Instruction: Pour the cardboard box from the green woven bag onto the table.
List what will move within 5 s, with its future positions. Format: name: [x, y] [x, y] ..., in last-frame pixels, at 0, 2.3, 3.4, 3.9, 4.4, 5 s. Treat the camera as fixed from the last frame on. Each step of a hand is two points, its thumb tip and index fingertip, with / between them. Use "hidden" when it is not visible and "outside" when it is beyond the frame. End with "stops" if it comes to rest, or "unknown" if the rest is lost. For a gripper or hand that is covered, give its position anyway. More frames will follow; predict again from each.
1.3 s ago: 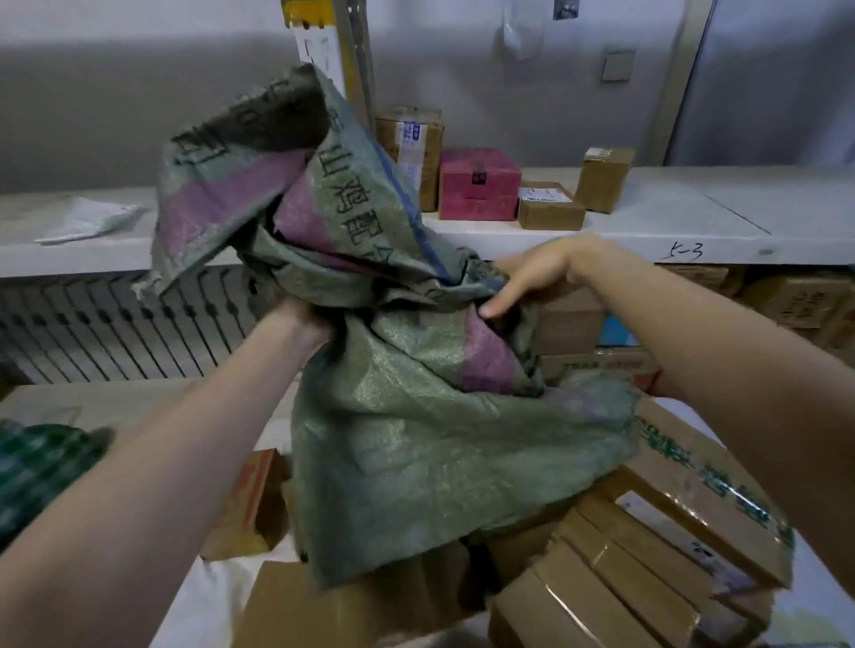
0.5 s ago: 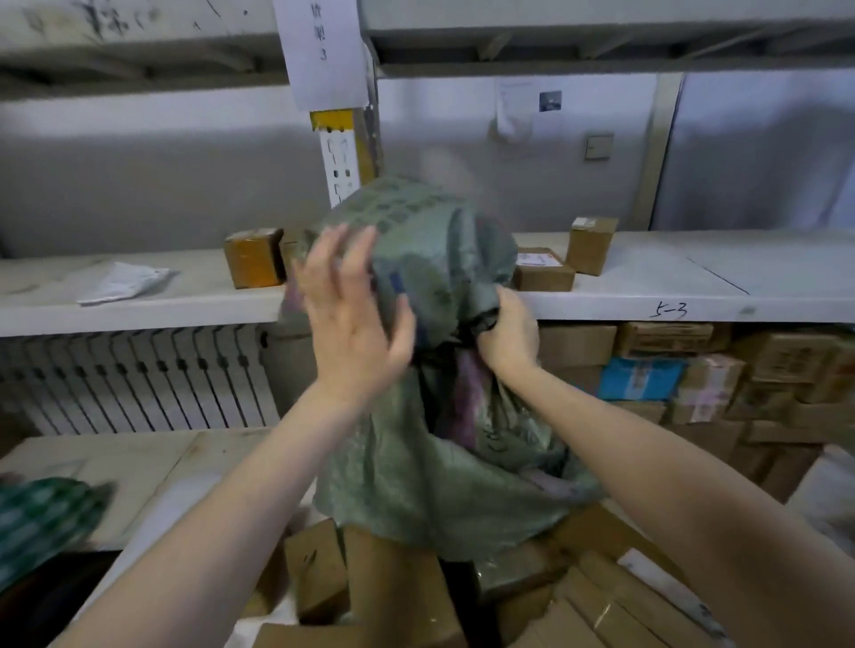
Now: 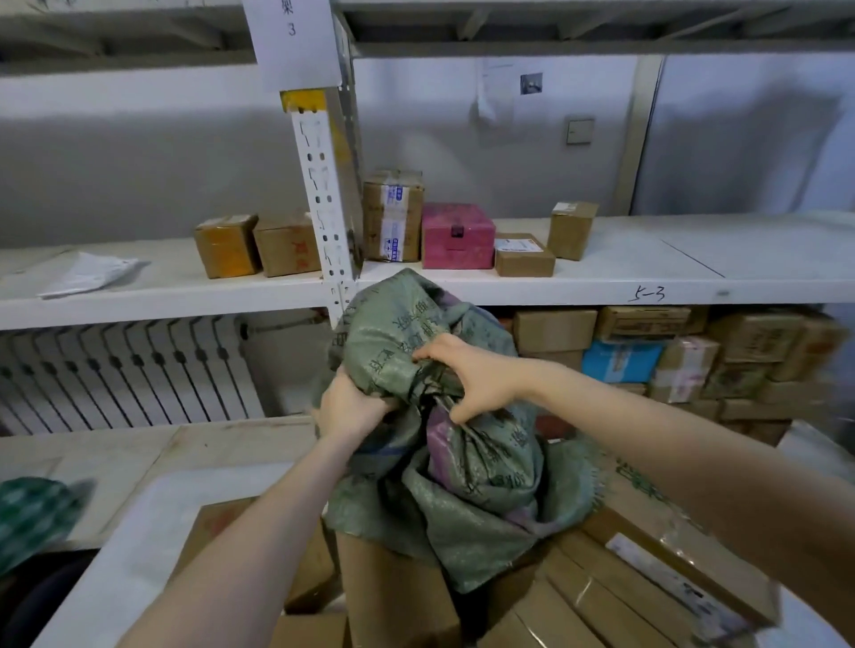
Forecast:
green woven bag: [441, 421] [405, 274] [442, 266] [482, 296] [429, 300] [234, 353]
small box with green band: hidden [380, 512] [397, 438] stops
left hand: [405, 395]/[360, 362] [296, 247]/[313, 243] [436, 227]/[459, 245] [466, 318]/[387, 238] [404, 376]/[413, 316] [151, 412]/[236, 375]
right hand: [447, 417]/[416, 357] [506, 242]/[499, 239] [478, 274]/[486, 211] [530, 291]/[498, 235] [458, 233]/[439, 235] [305, 278]/[261, 297]

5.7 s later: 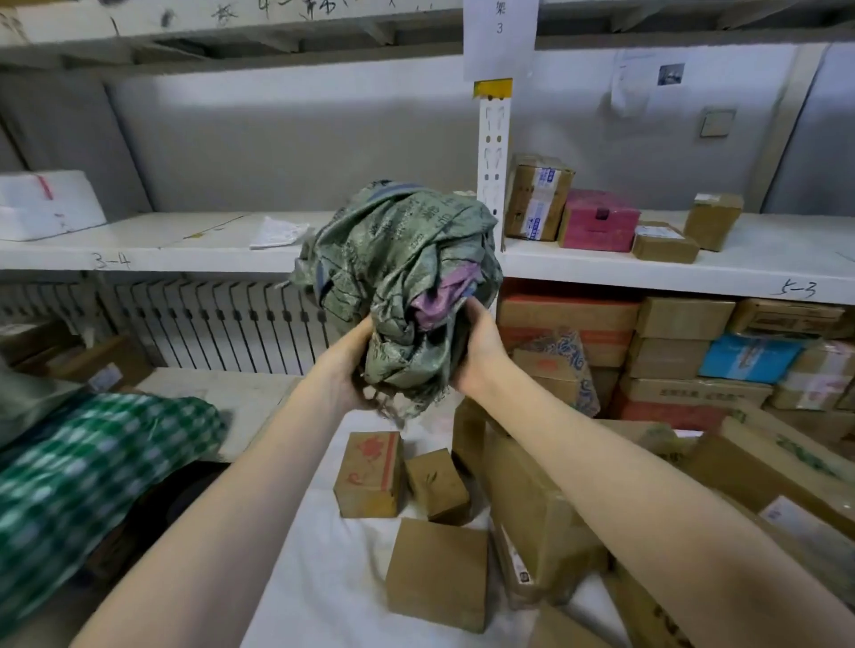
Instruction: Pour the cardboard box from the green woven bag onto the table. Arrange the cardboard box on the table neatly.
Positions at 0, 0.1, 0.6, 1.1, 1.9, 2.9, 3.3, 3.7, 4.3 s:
green woven bag: [401, 287] [398, 291] [350, 358] [330, 364] [330, 386] [338, 422] [328, 422] [345, 465] [343, 462]
small box with red print: [370, 473] [370, 473] [370, 473] [370, 473] [370, 473] [369, 508] [378, 457] [429, 465] [437, 467]
left hand: [395, 313]/[416, 343] [393, 311]/[415, 348] [362, 363]/[332, 366] [315, 375]/[309, 360] [300, 360]/[291, 348] [333, 428]/[336, 392] [326, 425]/[330, 402] [326, 436]/[347, 424] [345, 449]/[360, 404]
right hand: [454, 293]/[417, 301] [449, 299]/[411, 307] [365, 357]/[378, 304] [361, 375]/[342, 299] [336, 378]/[351, 380] [334, 484]/[369, 443] [348, 422]/[385, 406] [392, 442]/[421, 408] [401, 439]/[412, 407]

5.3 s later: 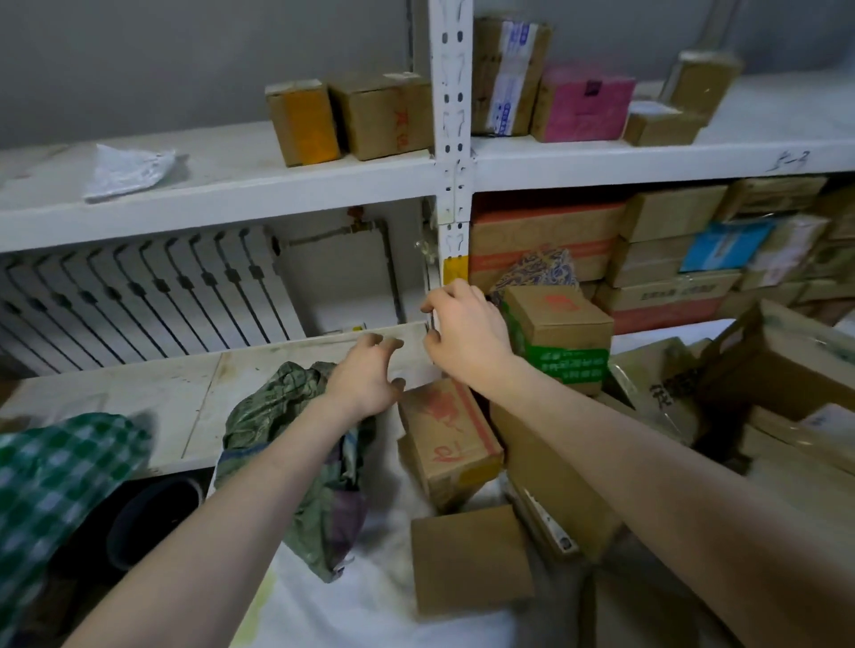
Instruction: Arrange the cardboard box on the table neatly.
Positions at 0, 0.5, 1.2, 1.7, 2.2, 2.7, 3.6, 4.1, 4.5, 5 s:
long box with green-lettered tape: [782, 367] [782, 367] [782, 367] [787, 403] [768, 274] [813, 239] [814, 316] [785, 328] [787, 319] [787, 319]
left hand: [403, 380]/[398, 338] [560, 352]/[559, 318] [754, 342]/[731, 313] [744, 366]/[709, 330] [804, 272]/[730, 285] outside/[766, 255] [811, 268]/[762, 244] [820, 332]/[775, 315] [796, 303]/[758, 286] [670, 258]/[642, 227]
right hand: [432, 327]/[424, 302] [609, 323]/[601, 283] [814, 367]/[813, 262] outside/[812, 309] outside/[839, 239] outside/[825, 248] outside/[830, 306] [810, 305]/[797, 313] [791, 302]/[777, 280] [699, 324]/[680, 312]

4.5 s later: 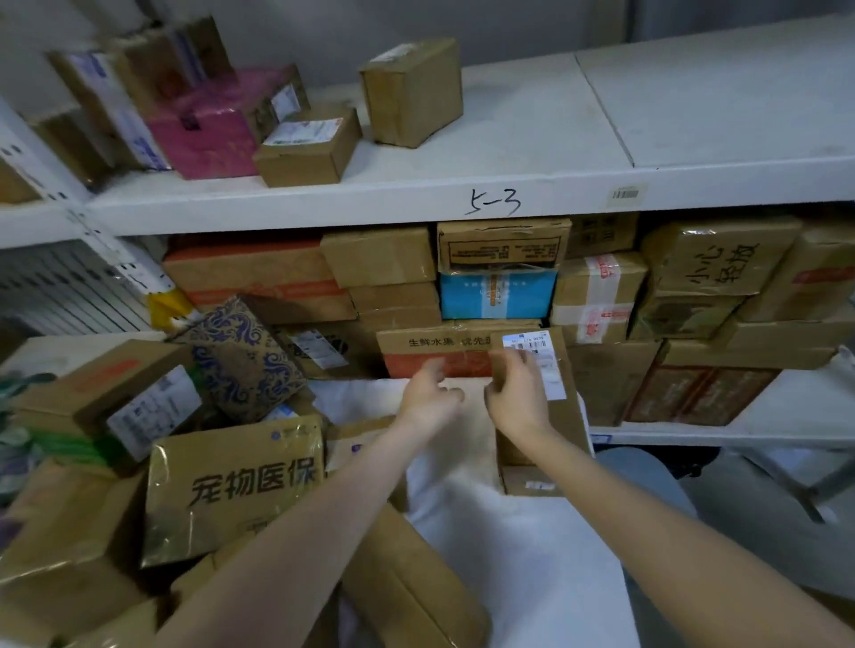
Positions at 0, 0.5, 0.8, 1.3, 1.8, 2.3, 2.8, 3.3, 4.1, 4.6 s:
box with large black Chinese characters: [236, 488] [236, 488] [236, 488] [236, 488] [226, 503] [254, 487] [247, 462] [278, 342] [421, 415] [420, 402]
left hand: [457, 392]/[444, 359] [110, 355]/[91, 314] [111, 399]/[104, 366] [119, 440]/[128, 411] [196, 499]/[177, 443] [225, 464]/[202, 444] [192, 432]/[184, 428] [202, 325]/[140, 325] [378, 425]/[391, 401] [403, 401]/[394, 382]
right hand: [492, 383]/[493, 351] [266, 414]/[259, 395] [263, 481]/[258, 404] [279, 521]/[251, 412] [279, 470]/[269, 459] [287, 455]/[316, 400] [306, 395]/[316, 374] [345, 285]/[341, 257] [419, 355]/[419, 322] [430, 381]/[445, 352]

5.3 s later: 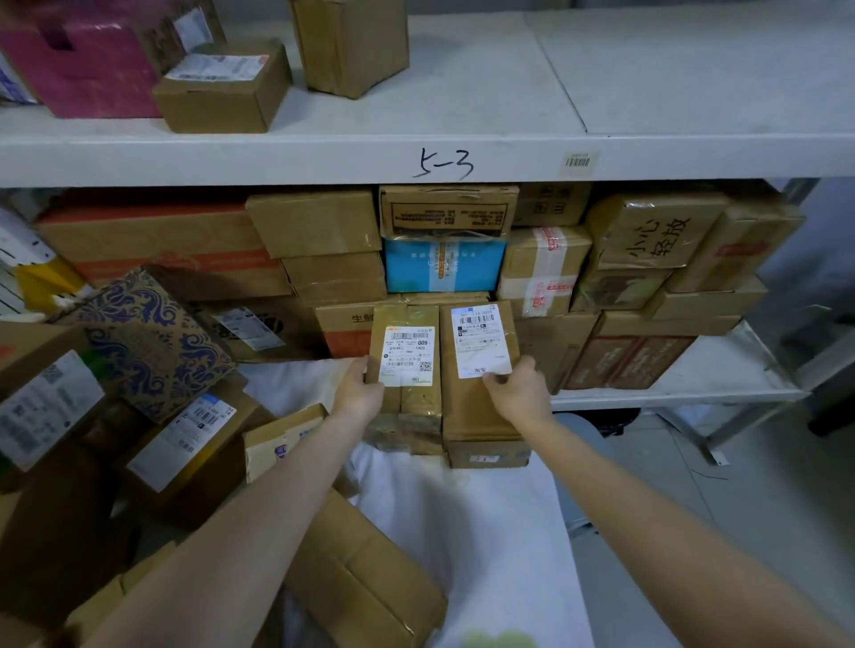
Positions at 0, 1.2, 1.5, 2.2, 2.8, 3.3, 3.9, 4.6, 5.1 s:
brown box with long white label: [361, 577] [361, 577] [361, 577] [341, 597] [341, 527] [369, 484] [502, 556] stops
left hand: [381, 384]/[381, 359] outside outside [138, 597]/[148, 556] [182, 497]/[150, 462] [334, 494]/[338, 455] [457, 556]/[464, 536] [456, 563]/[466, 516] [374, 572]/[373, 522]
right hand: [488, 372]/[517, 365] [114, 384]/[126, 343] [88, 470]/[107, 433] outside/[360, 509] [361, 575]/[393, 448] [394, 498]/[390, 466] [516, 541]/[514, 527] [522, 545]/[515, 517] [428, 592]/[414, 557]

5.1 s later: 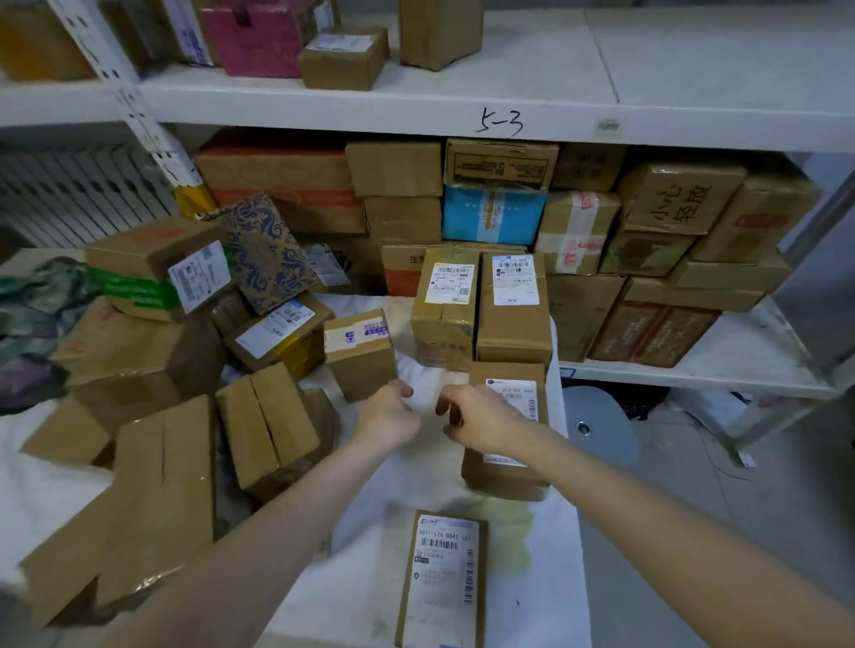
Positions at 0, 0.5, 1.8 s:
small box with white and purple tape: [361, 353] [361, 353] [352, 277]
left hand: [410, 411]/[411, 385] [330, 386]/[336, 353] [339, 271]/[347, 271]
right hand: [447, 432]/[439, 411] [402, 463]/[375, 435] [362, 301]/[375, 253]

